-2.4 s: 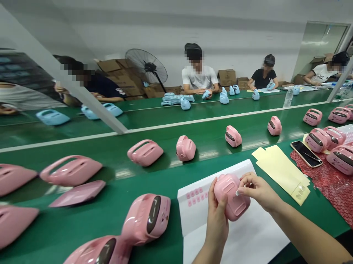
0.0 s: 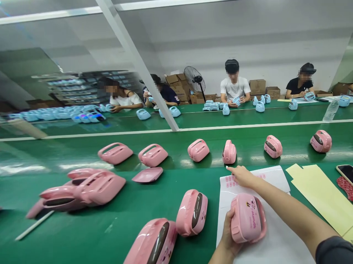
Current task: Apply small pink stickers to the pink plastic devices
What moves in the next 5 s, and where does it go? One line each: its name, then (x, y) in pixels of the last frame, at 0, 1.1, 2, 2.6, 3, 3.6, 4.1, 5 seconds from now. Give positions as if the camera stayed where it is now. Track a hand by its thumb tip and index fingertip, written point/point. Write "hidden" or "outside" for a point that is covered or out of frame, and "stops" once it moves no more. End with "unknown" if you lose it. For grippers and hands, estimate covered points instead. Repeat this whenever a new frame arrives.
pink plastic device with handle: (247, 218) (247, 216) (247, 215) (240, 198) (244, 199) (244, 200) (244, 201) (244, 203)
small pink sticker: hidden hidden hidden (250, 200) (254, 202) (254, 203) stops
left hand: (236, 206)/(246, 206) (235, 205)/(241, 195) (234, 205)/(242, 201) (227, 197)/(239, 180) (228, 200)/(240, 183) (229, 201)/(240, 182) (228, 201)/(240, 180) (229, 203)/(247, 184)
right hand: (234, 177)/(227, 169) (228, 183)/(227, 181) (237, 179)/(234, 175) (255, 196)/(262, 186) (257, 198)/(267, 184) (258, 200)/(265, 184) (261, 203)/(267, 185) (259, 203)/(265, 194)

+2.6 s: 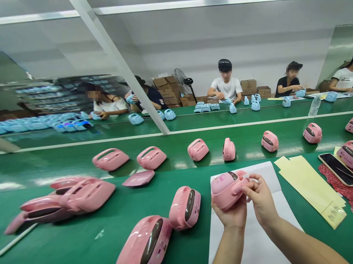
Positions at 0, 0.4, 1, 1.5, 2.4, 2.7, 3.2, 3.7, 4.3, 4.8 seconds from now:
pink plastic device with handle: (228, 190) (233, 191) (233, 192) (232, 193) (232, 194) (232, 194) (234, 197) (251, 219) (253, 222) (253, 222)
small pink sticker: (236, 191) (241, 192) (241, 193) (240, 194) (241, 196) (240, 194) (241, 199) hidden hidden hidden
left hand: (217, 191)/(228, 175) (218, 194)/(229, 177) (219, 195)/(230, 177) (217, 195)/(230, 175) (218, 196)/(236, 177) (222, 196)/(233, 177) (224, 196)/(228, 182) (244, 249)/(236, 195) (252, 249)/(235, 199) (256, 245)/(238, 199)
right hand: (240, 186)/(249, 178) (243, 188)/(253, 176) (243, 190)/(251, 175) (245, 191)/(253, 177) (245, 192)/(250, 184) (251, 193)/(249, 181) (261, 184)/(261, 168) (251, 204)/(247, 185) (254, 211)/(252, 187) (254, 203)/(255, 181)

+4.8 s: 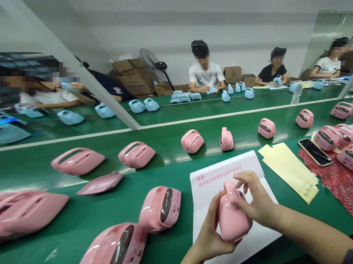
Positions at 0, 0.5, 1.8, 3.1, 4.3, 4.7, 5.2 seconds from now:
pink plastic device with handle: (234, 215) (234, 205) (230, 200) (230, 185) (243, 184) (266, 161) (258, 127)
left hand: (238, 235)/(219, 194) (219, 200)/(218, 182) (207, 215)/(217, 182) (206, 181)/(222, 174) (250, 196)/(237, 173) (245, 182)/(241, 174) unknown
right hand: (235, 196)/(235, 175) (248, 184)/(247, 173) (230, 240)/(258, 165) (228, 216)/(249, 155) (251, 174)/(249, 152) (271, 147)/(274, 135) (261, 122)/(265, 115)

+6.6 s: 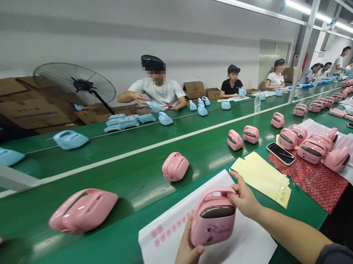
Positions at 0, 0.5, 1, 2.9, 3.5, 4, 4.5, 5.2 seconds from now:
pink plastic device with handle: (235, 140) (234, 140) (233, 146) outside outside outside outside outside
pink plastic device with handle: (213, 219) (223, 217) (233, 214) stops
right hand: (226, 197)/(227, 174) (232, 141)/(237, 130) (236, 138)/(234, 139) outside/(183, 246) outside/(202, 212) outside/(195, 232) (207, 245)/(191, 216) outside/(187, 248)

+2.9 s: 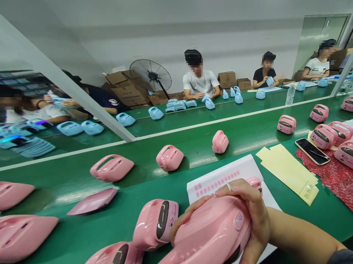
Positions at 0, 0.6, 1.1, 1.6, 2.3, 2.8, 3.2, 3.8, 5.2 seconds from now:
pink plastic device with handle: (212, 233) (209, 214) (213, 225) (215, 222) (223, 221) (225, 223) (223, 220) (224, 183) (211, 190)
right hand: outside/(220, 193) (218, 254)/(232, 177) outside/(226, 189) (236, 200)/(222, 179) (231, 263)/(224, 194) outside/(222, 199) (220, 255)/(215, 194) (242, 155)/(226, 169) (238, 160)/(231, 152)

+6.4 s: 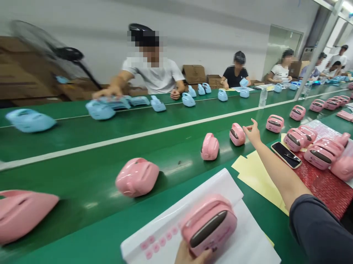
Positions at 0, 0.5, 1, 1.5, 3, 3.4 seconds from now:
pink plastic device with handle: hidden hidden (208, 215) (277, 193) (237, 244) (208, 233)
right hand: (245, 128)/(250, 121) (287, 185)/(290, 186) (289, 188)/(287, 190) (285, 191)/(285, 190) (246, 203)/(246, 184) (269, 192)/(272, 190)

